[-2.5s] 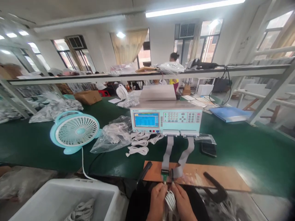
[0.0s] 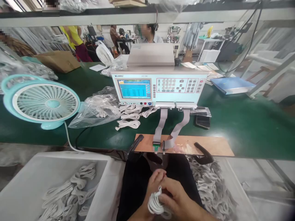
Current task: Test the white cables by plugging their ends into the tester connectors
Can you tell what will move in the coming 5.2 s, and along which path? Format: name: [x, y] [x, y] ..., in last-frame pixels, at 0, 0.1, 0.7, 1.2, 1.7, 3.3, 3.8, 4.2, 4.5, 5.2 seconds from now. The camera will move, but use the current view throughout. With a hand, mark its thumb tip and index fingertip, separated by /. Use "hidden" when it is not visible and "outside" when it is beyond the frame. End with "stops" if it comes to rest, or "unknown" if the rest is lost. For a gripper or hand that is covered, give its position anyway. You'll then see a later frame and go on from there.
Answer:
coiled white cable: [156, 203] [157, 189] [165, 173] [164, 171] [163, 170] hidden hidden [157, 169] [160, 170] hidden
coiled white cable: hidden hidden hidden hidden hidden hidden hidden hidden [156, 183] [170, 198]
coiled white cable: hidden hidden hidden hidden hidden hidden hidden hidden [145, 186] [157, 204]
left hand: [163, 171]/[165, 175] [159, 172]/[161, 173] [161, 169]/[162, 166] [160, 161]/[160, 169] [158, 157]/[158, 165] [82, 198]/[81, 197] [62, 200]/[62, 205] unknown
right hand: [159, 195]/[159, 198] [162, 182]/[164, 185] [164, 157]/[160, 160] [163, 156]/[160, 161] [162, 154]/[159, 158] unknown

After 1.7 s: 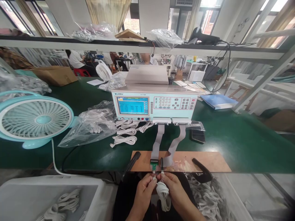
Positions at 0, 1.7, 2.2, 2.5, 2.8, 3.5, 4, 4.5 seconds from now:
coiled white cable: [163, 194] hidden hidden [156, 193] [160, 194] hidden hidden hidden
coiled white cable: hidden hidden hidden hidden [155, 211] outside outside [166, 220]
coiled white cable: hidden hidden hidden hidden [143, 217] outside outside hidden
left hand: [156, 178]/[157, 188] outside outside unknown

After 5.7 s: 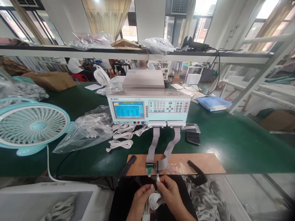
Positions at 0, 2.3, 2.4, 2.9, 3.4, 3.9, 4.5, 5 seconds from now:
coiled white cable: [156, 201] [153, 194] [153, 194] hidden hidden hidden hidden hidden
coiled white cable: hidden hidden hidden [149, 217] [155, 203] [157, 196] stops
right hand: [157, 180]/[159, 187] [154, 182]/[155, 187] [154, 182]/[155, 187] [198, 202]/[199, 203] [161, 205]/[159, 205] [158, 180]/[158, 186] [157, 178]/[156, 184] [156, 180]/[155, 183]

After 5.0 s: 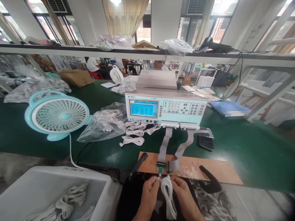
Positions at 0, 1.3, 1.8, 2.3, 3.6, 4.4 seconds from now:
coiled white cable: hidden hidden hidden [136, 208] [172, 220] [167, 198]
left hand: [161, 178]/[160, 189] [94, 202]/[94, 198] unknown

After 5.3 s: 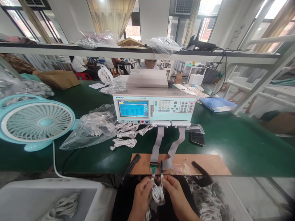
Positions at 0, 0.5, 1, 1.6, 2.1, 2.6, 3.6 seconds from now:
coiled white cable: [158, 194] [159, 194] [159, 193] [212, 211] hidden hidden hidden
coiled white cable: [148, 214] hidden hidden [158, 220] [169, 215] [171, 214] [161, 194]
left hand: [156, 179]/[156, 188] [156, 179]/[157, 187] [156, 175]/[154, 186] [158, 193]/[158, 190] [173, 206]/[167, 202] [170, 197]/[169, 208] [155, 184]/[155, 197]
right hand: [162, 178]/[160, 183] [161, 178]/[158, 181] [161, 179]/[160, 183] [205, 206]/[206, 210] outside [175, 198]/[173, 202] [161, 178]/[161, 184]

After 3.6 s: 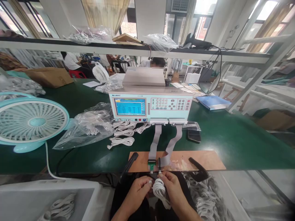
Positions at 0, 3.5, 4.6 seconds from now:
coiled white cable: hidden [144, 195] outside
coiled white cable: hidden [132, 211] outside
left hand: [153, 181]/[153, 193] [146, 191]/[151, 182] [175, 211]/[176, 206]
right hand: [159, 174]/[159, 180] [158, 175]/[158, 182] outside

